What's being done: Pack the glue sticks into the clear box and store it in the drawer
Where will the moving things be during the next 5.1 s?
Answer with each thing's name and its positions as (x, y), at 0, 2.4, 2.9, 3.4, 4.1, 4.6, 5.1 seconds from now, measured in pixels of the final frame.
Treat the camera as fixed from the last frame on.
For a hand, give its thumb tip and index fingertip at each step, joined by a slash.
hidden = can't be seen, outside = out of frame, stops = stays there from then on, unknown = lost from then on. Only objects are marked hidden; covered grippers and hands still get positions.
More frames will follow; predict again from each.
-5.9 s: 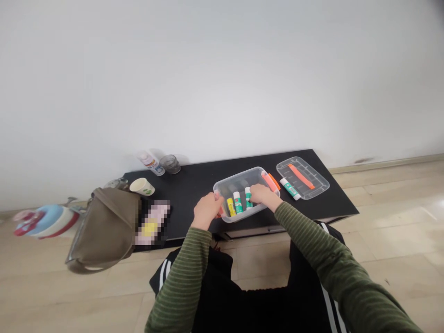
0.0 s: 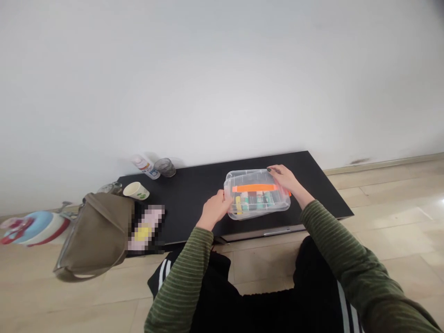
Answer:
left hand: (229, 198)/(227, 200) (230, 197)/(224, 188) (230, 195)/(224, 186) (231, 190)/(226, 183) (233, 193)/(228, 188) (232, 193)/(228, 188) (236, 193)/(232, 197)
right hand: (270, 171)/(267, 169) (278, 189)/(276, 180) (278, 186)/(281, 175) (283, 184)/(282, 177) (285, 242)/(284, 241) unknown

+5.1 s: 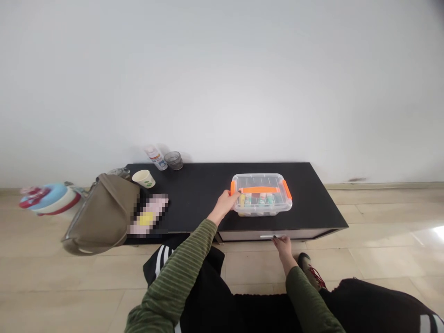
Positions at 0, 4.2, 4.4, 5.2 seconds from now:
left hand: (240, 192)/(235, 196) (272, 302)/(275, 292) (240, 257)/(241, 225) (176, 281)/(179, 264)
right hand: (273, 234)/(283, 239) (275, 281)/(267, 276) (317, 254)/(300, 217) (274, 239)/(274, 238)

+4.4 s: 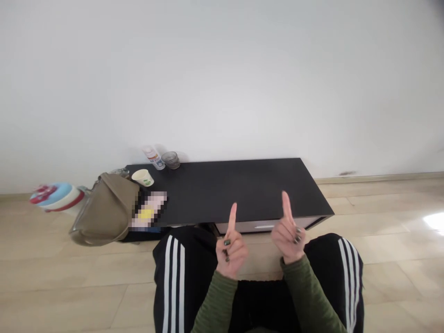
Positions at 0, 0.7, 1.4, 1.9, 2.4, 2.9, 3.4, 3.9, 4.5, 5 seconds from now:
clear plastic box with orange latches: hidden hidden hidden hidden (248, 240) (266, 249) (288, 237) (257, 200) (254, 185) (253, 185)
clear lid with orange handle: hidden hidden hidden hidden (249, 235) (266, 245) (288, 231) (256, 193) (254, 181) (253, 181)
pale drawer with metal handle: (266, 226) (266, 226) (266, 226) (269, 236) (274, 265) (275, 273) (272, 237) (265, 227) stops
yellow glue stick: hidden hidden hidden hidden hidden hidden (263, 239) (240, 203) (234, 191) (234, 191)
green and white glue stick: hidden hidden hidden hidden hidden hidden (274, 242) (246, 202) (248, 184) (248, 184)
green and white glue stick: hidden hidden hidden hidden hidden hidden (287, 250) (253, 201) (249, 178) (249, 178)
green and white glue stick: hidden hidden hidden hidden hidden hidden (303, 261) (261, 200) (256, 164) (256, 164)
left hand: (230, 238)/(233, 213) (174, 260)/(177, 247) (180, 251)/(181, 244) (183, 250)/(183, 245) (205, 253)/(208, 250) (242, 285)/(249, 285) (240, 235)/(245, 237) (235, 193)/(232, 197) (230, 178)/(229, 188) (230, 177)/(228, 188)
right hand: (296, 231)/(284, 202) (268, 230)/(267, 229) (266, 226)/(269, 231) (259, 245)/(264, 251) (267, 235)/(269, 231) (278, 249)/(285, 249) (321, 240)/(318, 229) (278, 193)/(278, 194) (278, 177)/(281, 188) (272, 180)/(271, 172)

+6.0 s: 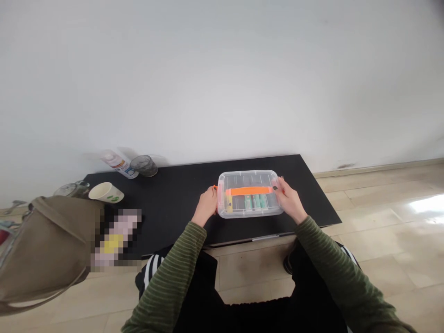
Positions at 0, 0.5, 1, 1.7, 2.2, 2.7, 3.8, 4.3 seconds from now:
clear plastic box with orange latches: (248, 196) (248, 194) (243, 192) (239, 193) (235, 194) (219, 188) stops
clear lid with orange handle: (250, 191) (283, 169) (294, 178) (290, 181) stops
green and white glue stick: (257, 201) (257, 201) (257, 201) (245, 200) (236, 201) (230, 203) (279, 228) (269, 201)
green and white glue stick: (264, 200) (264, 200) (264, 200) (249, 200) (239, 199) (233, 196) (284, 223) (274, 198)
pair of white glue caps: hidden hidden hidden hidden hidden hidden (243, 216) (256, 206)
left hand: (215, 190)/(219, 197) (213, 189)/(216, 196) (211, 186)/(214, 182) (239, 214)/(233, 217) (239, 217)/(230, 221) (225, 205)/(222, 207) (245, 216)/(242, 215) (260, 215)/(252, 206)
right hand: (276, 189)/(274, 177) (309, 177)/(326, 164) (310, 193)/(304, 190) (251, 195)/(251, 189) (244, 209)/(245, 194) (242, 202)/(241, 181) (278, 231)/(280, 212) (270, 204)/(276, 192)

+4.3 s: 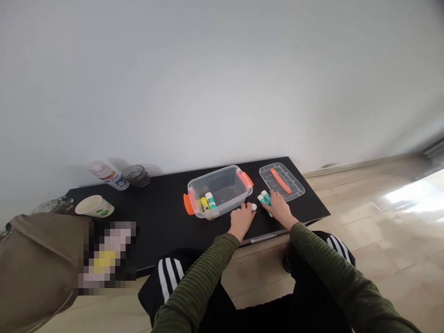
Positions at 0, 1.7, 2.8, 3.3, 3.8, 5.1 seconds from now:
yellow glue stick: (205, 203) (202, 200) (258, 216) (277, 193) (266, 197) hidden
green and white glue stick: (211, 201) (200, 194) (259, 207) (279, 189) (269, 192) (268, 191)
right hand: (265, 204)/(270, 193) (211, 207)/(211, 195) (259, 219)/(256, 209) (275, 198)/(277, 188) (265, 198)/(268, 190) (263, 206)/(259, 207)

